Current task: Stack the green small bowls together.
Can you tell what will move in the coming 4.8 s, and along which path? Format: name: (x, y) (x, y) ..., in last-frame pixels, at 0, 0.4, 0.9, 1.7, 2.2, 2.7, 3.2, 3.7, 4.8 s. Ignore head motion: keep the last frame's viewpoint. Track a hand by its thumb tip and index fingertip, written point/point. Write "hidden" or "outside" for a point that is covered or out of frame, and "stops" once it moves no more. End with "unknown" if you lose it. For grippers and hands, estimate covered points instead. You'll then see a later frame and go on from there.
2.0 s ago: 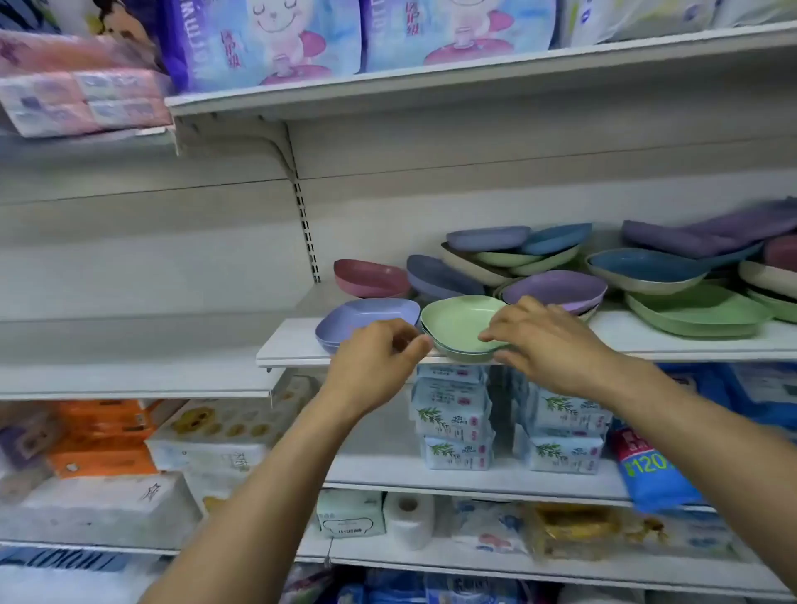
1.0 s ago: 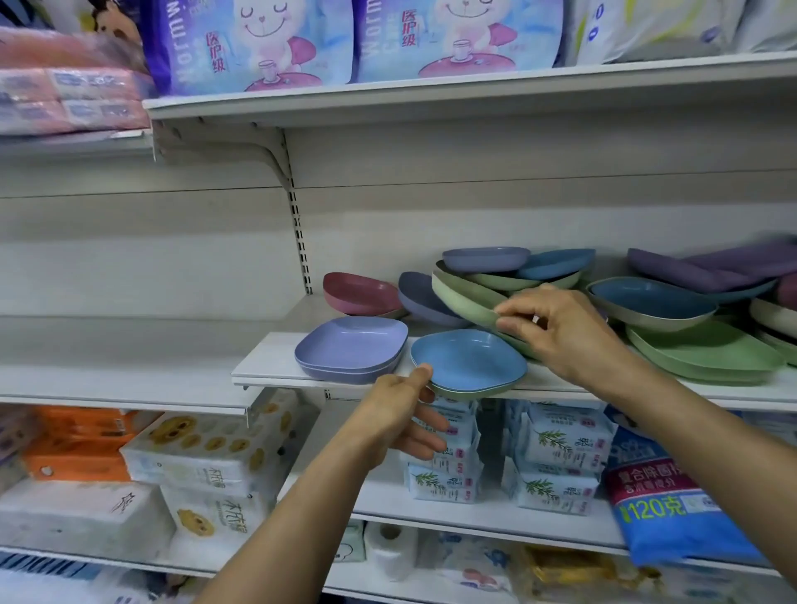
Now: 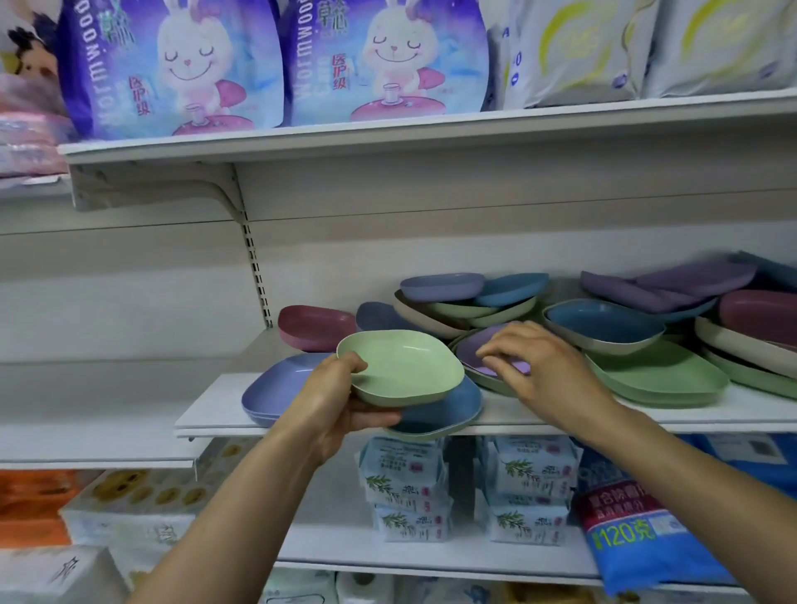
small green bowl: (401, 366) (382, 344) (385, 334) (378, 359) (395, 354) (419, 359) (406, 347) (393, 345) (423, 333)
small green bowl: (461, 310) (456, 308) (448, 293) (381, 322) (397, 319) (421, 318) (405, 309) (390, 309) (418, 299)
small grey-blue bowl: (442, 286) (442, 286) (429, 263) (467, 292) stops
left hand: (365, 367)/(375, 363) (349, 342)/(361, 340) (351, 332)/(364, 327) (321, 309)/(368, 323) (351, 306)/(390, 312) (394, 333)/(403, 312) (385, 325)/(389, 312) (372, 320)/(379, 308) (398, 307)/(410, 303)
right hand: (485, 360)/(479, 359) (478, 297)/(478, 307) (463, 276)/(456, 283) (431, 330)/(421, 338) (467, 325)/(440, 323) (490, 278)/(485, 303) (555, 302)/(554, 313) (550, 277)/(551, 284) (526, 293)/(536, 296)

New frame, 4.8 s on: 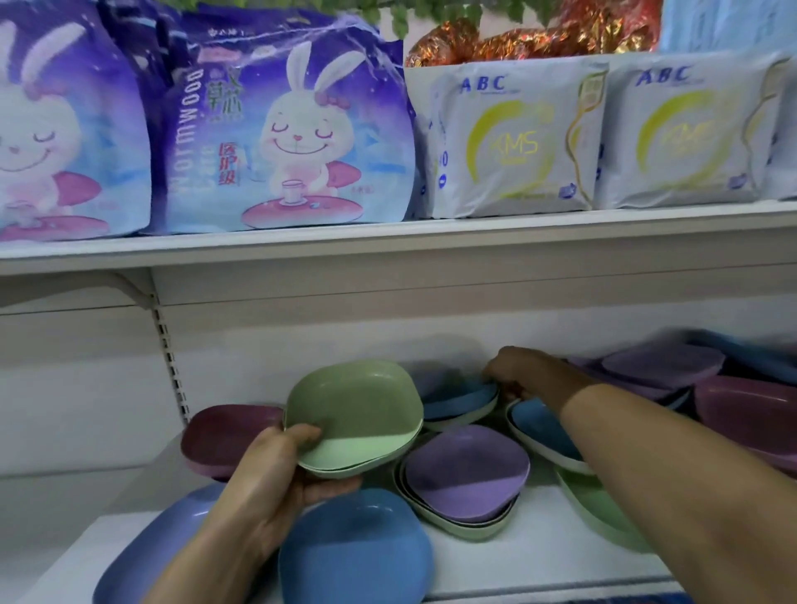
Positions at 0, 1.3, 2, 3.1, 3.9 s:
small green bowl: (356, 469) (340, 493) hidden hidden hidden
small green bowl: (354, 415) (339, 436) (354, 448) hidden hidden
small green bowl: hidden (478, 349) (423, 361) (640, 542) outside
small blue bowl: (457, 397) (461, 402) (462, 472) stops
left hand: (325, 433)/(339, 428) (311, 454)/(321, 439) (300, 419)/(331, 419) (610, 542)/(610, 514) outside
right hand: (486, 385)/(496, 388) (497, 360)/(512, 372) (472, 358)/(463, 366) (697, 514)/(681, 528) outside

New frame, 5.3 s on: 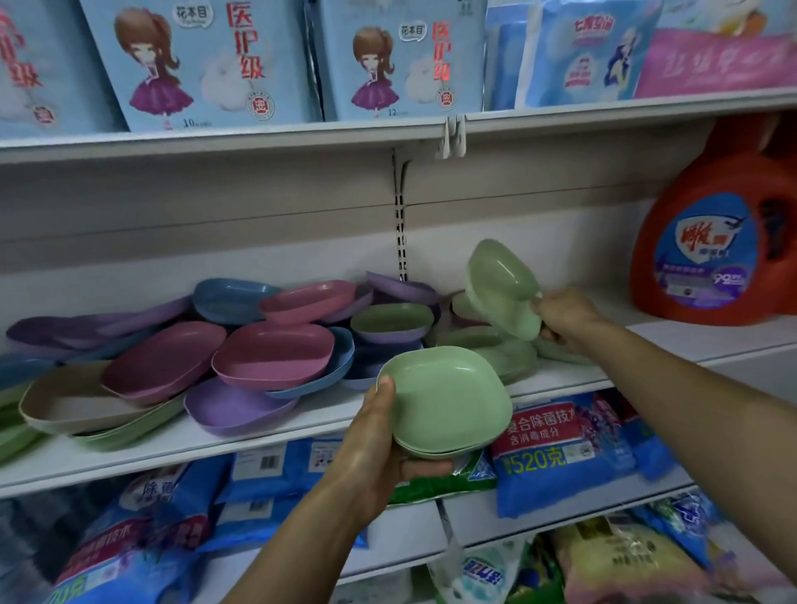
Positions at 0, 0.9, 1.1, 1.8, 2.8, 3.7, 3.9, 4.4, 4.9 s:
small green bowl: (503, 289) (465, 397) (470, 397) (476, 401) hidden hidden hidden hidden hidden
small green bowl: (563, 349) (563, 349) (563, 349) (578, 324) (431, 406) (409, 390) (388, 396) (377, 415) (384, 409)
small green bowl: (391, 320) (391, 320) (391, 320) (391, 320) (391, 320) (393, 319) (390, 321) (413, 317) (423, 299)
small purple bowl: (392, 338) (392, 338) (392, 338) (392, 338) (392, 338) (399, 335) (394, 338) (420, 350) (418, 326)
left hand: (394, 377)/(416, 378) (423, 384)/(431, 370) (423, 385)/(430, 374) (419, 377)/(434, 377) (406, 418)/(403, 392) (399, 407)/(392, 378) (375, 413)/(369, 383) (338, 417)/(350, 400) (345, 410)/(353, 397)
right hand: (531, 308)/(534, 316) (488, 349)/(498, 360) (536, 309)/(539, 339) (628, 354)/(621, 361) (477, 426)/(465, 406) (439, 303)/(452, 319) (431, 320)/(432, 337) (459, 322)/(454, 334) (462, 318)/(465, 330)

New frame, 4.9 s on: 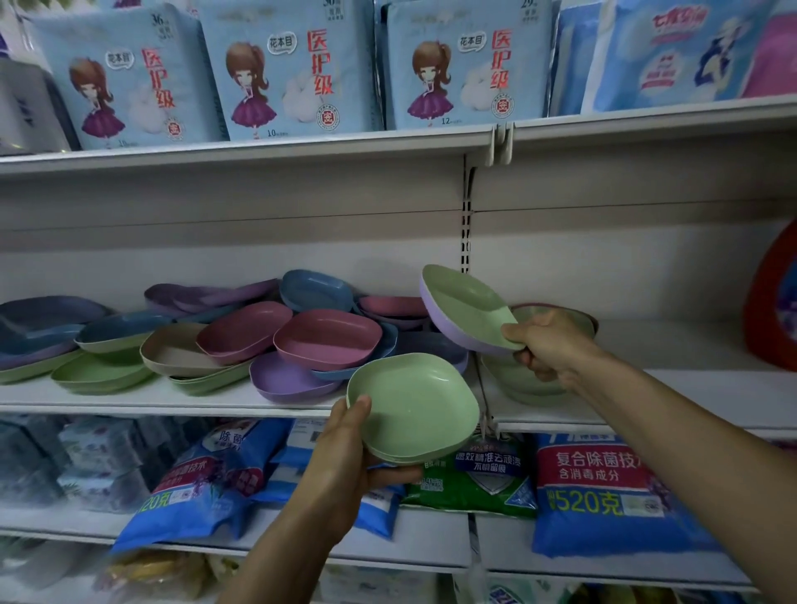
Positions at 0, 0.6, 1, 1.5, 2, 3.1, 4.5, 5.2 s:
small green bowl: (412, 406) (427, 395) (464, 386) (603, 381) hidden hidden hidden hidden
small green bowl: (471, 306) (543, 340) (589, 334) (651, 340) (546, 374) (454, 400) hidden hidden
small green bowl: (523, 377) (523, 377) (523, 377) (523, 377) hidden (535, 371) (487, 365) (494, 363)
small purple bowl: (458, 331) (542, 371) (585, 365) (659, 385) stops
left hand: (368, 398)/(380, 388) (377, 387)/(386, 376) (403, 380)/(412, 372) (493, 372)/(499, 369) (504, 364)/(508, 364) (420, 392)/(425, 383) (450, 355)/(457, 352) (457, 349)/(464, 347)
right hand: (505, 330)/(507, 343) (594, 346)/(597, 353) (652, 348)/(650, 347) (722, 342)/(719, 353) (606, 355)/(614, 365) (575, 358)/(577, 353) (576, 315)/(588, 327) (585, 313)/(612, 315)

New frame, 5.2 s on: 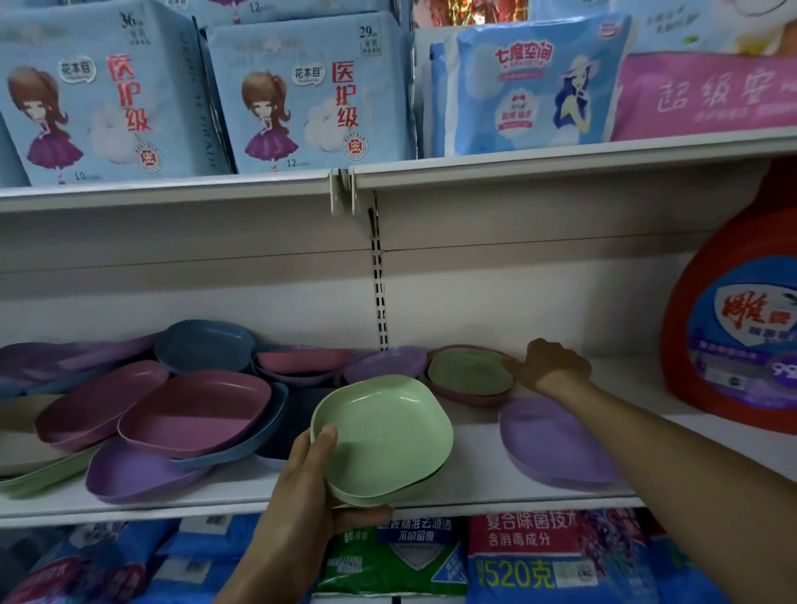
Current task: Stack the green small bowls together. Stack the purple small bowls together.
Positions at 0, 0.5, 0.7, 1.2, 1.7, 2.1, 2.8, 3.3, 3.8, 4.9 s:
small green bowl: (381, 437) (396, 437) (396, 437) (319, 513) hidden hidden hidden hidden hidden hidden
small green bowl: (471, 370) (486, 373) (493, 356) (375, 406) (152, 598) outside (343, 554) (433, 477) (434, 456) (430, 453)
small purple bowl: (557, 442) (557, 442) (557, 442) (557, 442) (557, 442) (557, 442) (557, 442) (557, 442) (550, 444) (319, 416)
left hand: (335, 425)/(349, 418) (350, 425)/(363, 418) (350, 428)/(361, 421) (259, 490)/(281, 473) outside/(95, 579) outside (276, 568)/(298, 551) (385, 481)/(380, 462) (396, 444)/(395, 442) (266, 422)/(279, 398)
right hand: (502, 358)/(531, 358) (534, 369)/(534, 370) (539, 342)/(540, 342) (431, 381)/(442, 394) (253, 502)/(266, 518) (87, 591)/outside (420, 527)/(429, 544) (482, 438)/(486, 473) (555, 509)/(567, 485) (407, 334)/(410, 331)

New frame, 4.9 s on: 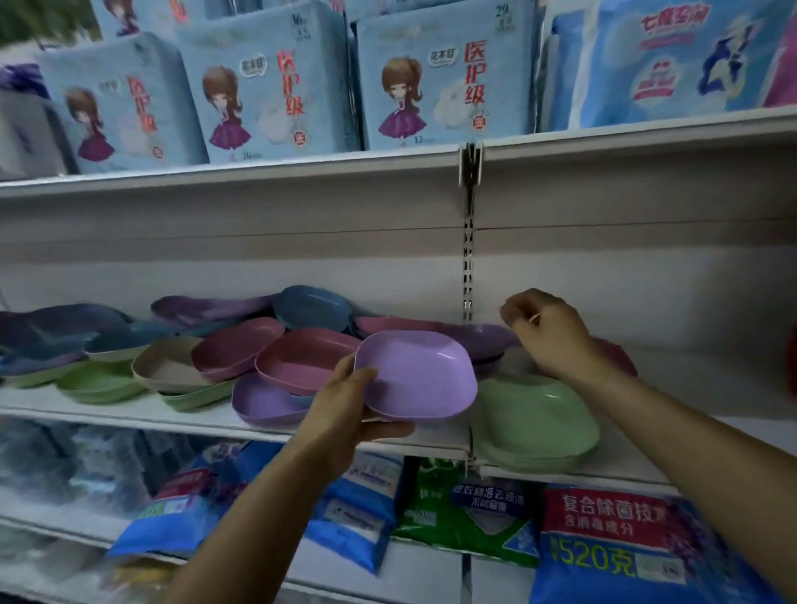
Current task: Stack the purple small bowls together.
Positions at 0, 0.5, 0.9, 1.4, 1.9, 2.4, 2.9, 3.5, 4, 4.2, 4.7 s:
small purple bowl: (415, 375) (367, 337) (365, 337) (294, 331) hidden hidden hidden hidden hidden hidden hidden
small purple bowl: (479, 339) (476, 342) (441, 292) (319, 339) (314, 355) (340, 341) (336, 349) (285, 420) hidden hidden hidden
small purple bowl: (477, 359) (477, 359) (477, 359) (477, 359) (477, 359) (465, 348) (487, 300) (354, 361) (187, 431) (128, 439) (73, 441)
left hand: (377, 371)/(385, 352) (330, 351)/(331, 314) (316, 331)/(323, 316) (263, 341)/(273, 322) (266, 351)/(278, 334) (300, 339)/(311, 327) (293, 345)/(304, 329) (255, 395)/(270, 368) (132, 432)/(157, 410) (78, 436)/(111, 420) (28, 435)/(58, 424)
right hand: (502, 306)/(504, 305) (518, 337)/(524, 340) (485, 311)/(478, 305) (370, 334)/(379, 326) (384, 322)/(390, 347) (493, 350)/(512, 350) (531, 312)/(536, 314) (422, 361)/(417, 361) (252, 416)/(254, 432) (191, 432)/(188, 447) (129, 433)/(133, 452)

